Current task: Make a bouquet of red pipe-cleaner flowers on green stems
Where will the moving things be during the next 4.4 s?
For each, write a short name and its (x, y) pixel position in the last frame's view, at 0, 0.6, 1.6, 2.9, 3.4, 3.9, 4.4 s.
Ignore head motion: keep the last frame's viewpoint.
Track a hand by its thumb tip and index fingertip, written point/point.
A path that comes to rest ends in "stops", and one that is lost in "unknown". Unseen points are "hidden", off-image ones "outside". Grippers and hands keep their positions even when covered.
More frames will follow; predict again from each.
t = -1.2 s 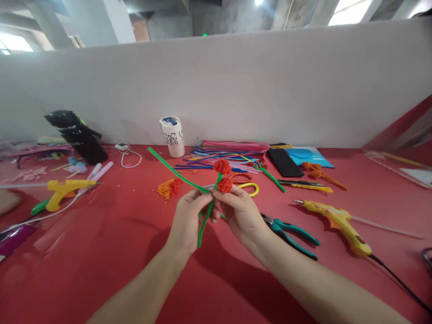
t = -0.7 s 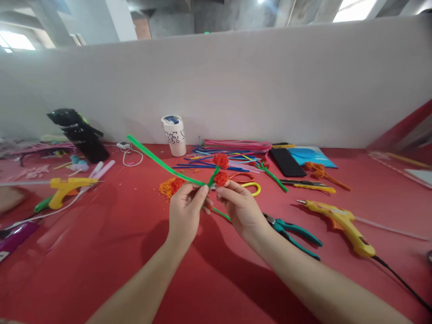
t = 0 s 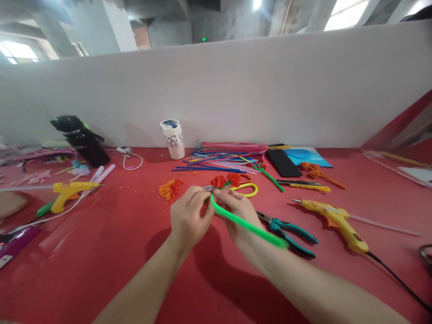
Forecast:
left hand: (211, 202)/(216, 200) (211, 195)/(213, 199) (209, 194)/(213, 201) (208, 194)/(213, 199) (214, 193)/(216, 199) (207, 195)/(212, 195) (213, 190)/(216, 200)

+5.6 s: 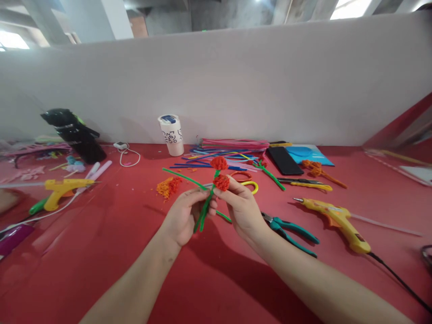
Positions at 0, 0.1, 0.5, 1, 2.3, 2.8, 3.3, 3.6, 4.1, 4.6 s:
right hand: (215, 190)/(216, 192) (214, 190)/(215, 193) (214, 187)/(218, 194) (216, 189)/(221, 200) (215, 186)/(215, 195) (213, 186)/(215, 190) (215, 187)/(218, 191) (214, 188)/(217, 191) (215, 193)/(215, 196) (214, 185)/(215, 190)

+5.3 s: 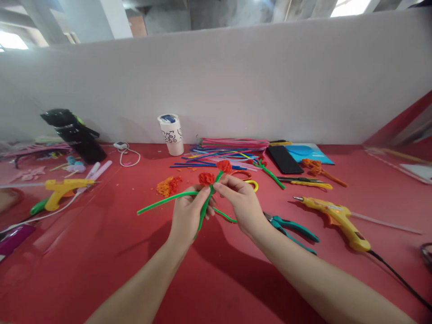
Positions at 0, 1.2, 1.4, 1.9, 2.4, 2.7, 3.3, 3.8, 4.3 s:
left hand: (208, 188)/(209, 197) (212, 187)/(216, 196) (213, 192)/(214, 201) (208, 190)/(210, 204) (210, 190)/(212, 202) (214, 189)/(218, 197) (213, 190)/(214, 198) (214, 191)/(215, 200) (211, 197)/(214, 201)

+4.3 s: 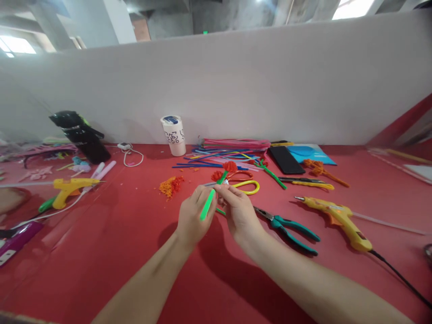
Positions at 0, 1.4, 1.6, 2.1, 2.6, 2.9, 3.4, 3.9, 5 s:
left hand: (213, 196)/(216, 200) (213, 187)/(217, 195) (215, 189)/(216, 195) (213, 194)/(216, 198) (212, 194)/(216, 197) (209, 191)/(212, 198) (212, 191)/(217, 199) (210, 189)/(212, 198) (209, 192)/(212, 195)

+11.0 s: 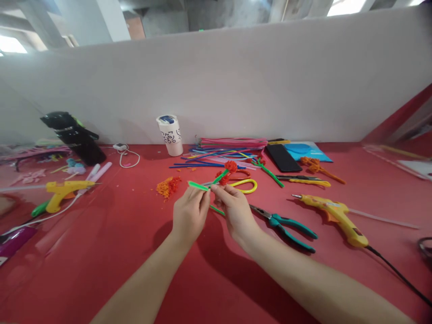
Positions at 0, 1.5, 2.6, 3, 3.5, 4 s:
red pipe-cleaner flower bunch with green stems: (216, 182) (213, 185) (213, 185) (215, 183) (207, 181) (211, 187)
left hand: (207, 193)/(209, 195) (209, 189)/(212, 195) (210, 191)/(212, 198) (213, 195)/(215, 195) (210, 189)/(209, 188) (215, 194)/(215, 192)
right hand: (212, 186)/(217, 195) (212, 183)/(215, 191) (213, 185)/(219, 192) (213, 185)/(215, 189) (210, 187)/(211, 188) (224, 201)/(219, 207)

